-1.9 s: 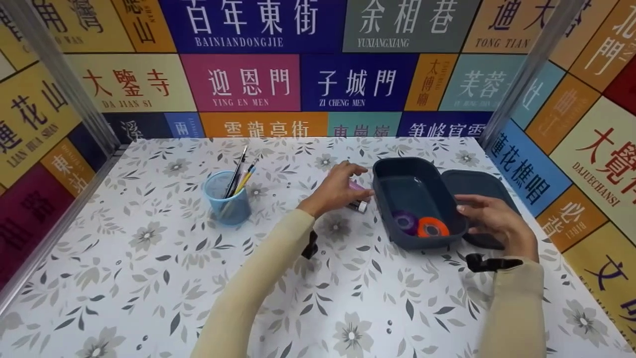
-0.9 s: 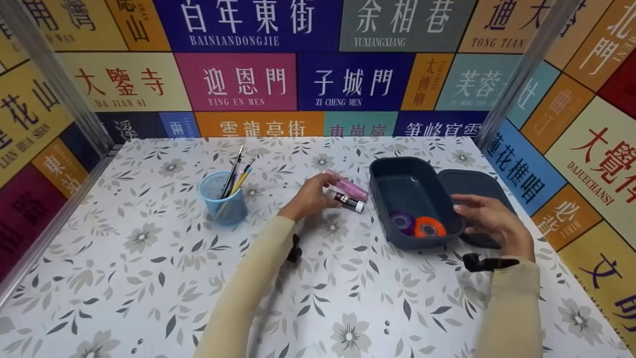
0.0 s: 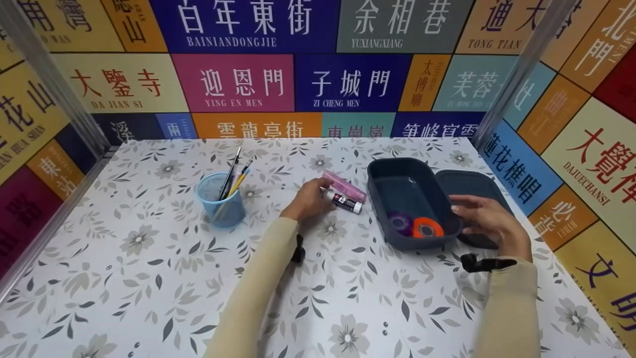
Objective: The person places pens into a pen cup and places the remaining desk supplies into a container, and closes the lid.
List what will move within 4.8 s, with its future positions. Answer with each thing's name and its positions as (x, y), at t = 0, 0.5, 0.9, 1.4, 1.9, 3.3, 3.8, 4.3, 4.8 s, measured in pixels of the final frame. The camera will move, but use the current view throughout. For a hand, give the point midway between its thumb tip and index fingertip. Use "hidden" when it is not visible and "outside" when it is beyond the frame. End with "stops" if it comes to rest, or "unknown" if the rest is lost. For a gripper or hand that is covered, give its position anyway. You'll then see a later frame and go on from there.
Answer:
black and white glue stick: (343, 200) (345, 202) (341, 198) (333, 195) (347, 189) (410, 187) (419, 188) (420, 195) (421, 196)
left hand: (339, 190) (340, 198) (339, 193) (337, 180) (352, 171) (418, 174) (426, 174) (426, 182) (422, 181)

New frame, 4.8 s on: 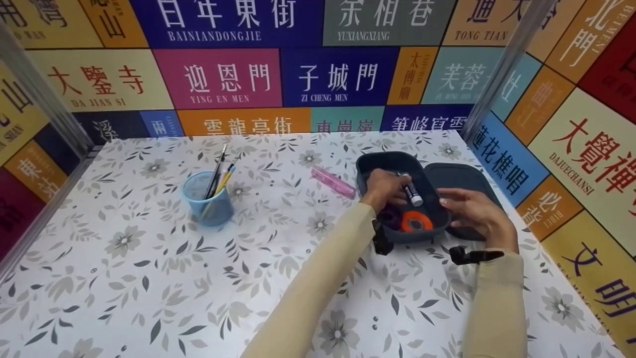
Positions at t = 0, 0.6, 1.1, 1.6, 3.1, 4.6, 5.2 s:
left hand: (411, 175) (389, 150) (354, 142) (336, 150) (327, 162) (323, 175) (315, 176)

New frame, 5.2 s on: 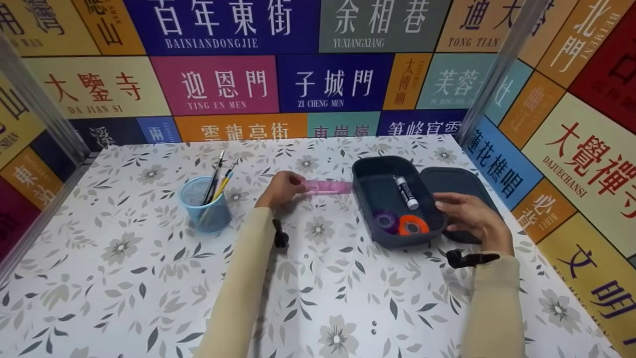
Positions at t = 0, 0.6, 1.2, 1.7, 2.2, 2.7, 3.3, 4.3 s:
pink glue tube: (325, 187) (307, 178) (306, 187) (314, 182) (333, 176) (358, 177) (370, 177) (373, 186)
left hand: (312, 181) (294, 156) (299, 159) (305, 154) (326, 146) (351, 147) (363, 147) (370, 154)

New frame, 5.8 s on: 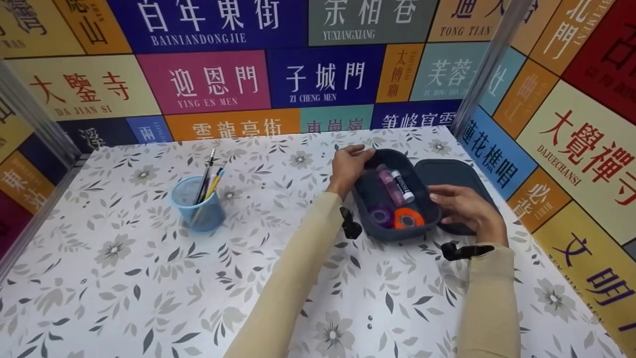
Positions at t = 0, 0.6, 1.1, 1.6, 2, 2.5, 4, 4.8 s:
left hand: (376, 144) (357, 134) (354, 139) (356, 160) (352, 172) (357, 183) (362, 186) (363, 185)
right hand: (434, 187) (434, 186) (433, 187) (434, 187) (432, 186) (433, 187) (434, 182) (476, 175)

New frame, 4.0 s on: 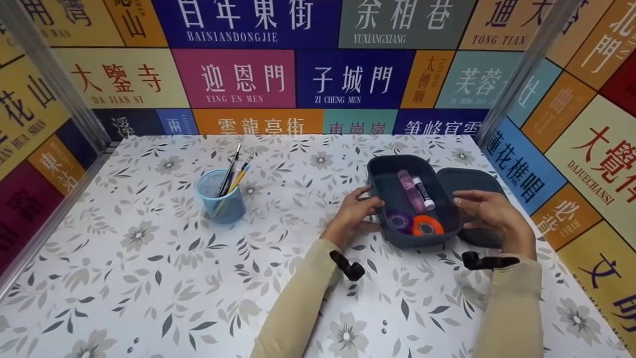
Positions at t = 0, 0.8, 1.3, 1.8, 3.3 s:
right hand: (457, 192) (502, 187) (516, 202) (520, 217) (524, 220)

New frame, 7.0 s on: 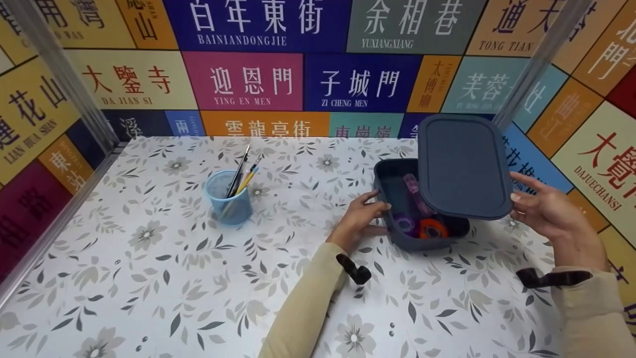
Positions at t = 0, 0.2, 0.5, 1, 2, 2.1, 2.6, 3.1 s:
dark blue container lid: hidden (453, 169) (440, 176) (431, 183) (424, 191) (424, 191) (421, 194) (421, 199)
left hand: (391, 194) (391, 194) (391, 193) (383, 173) (392, 182) (392, 182) (392, 187) (392, 189)

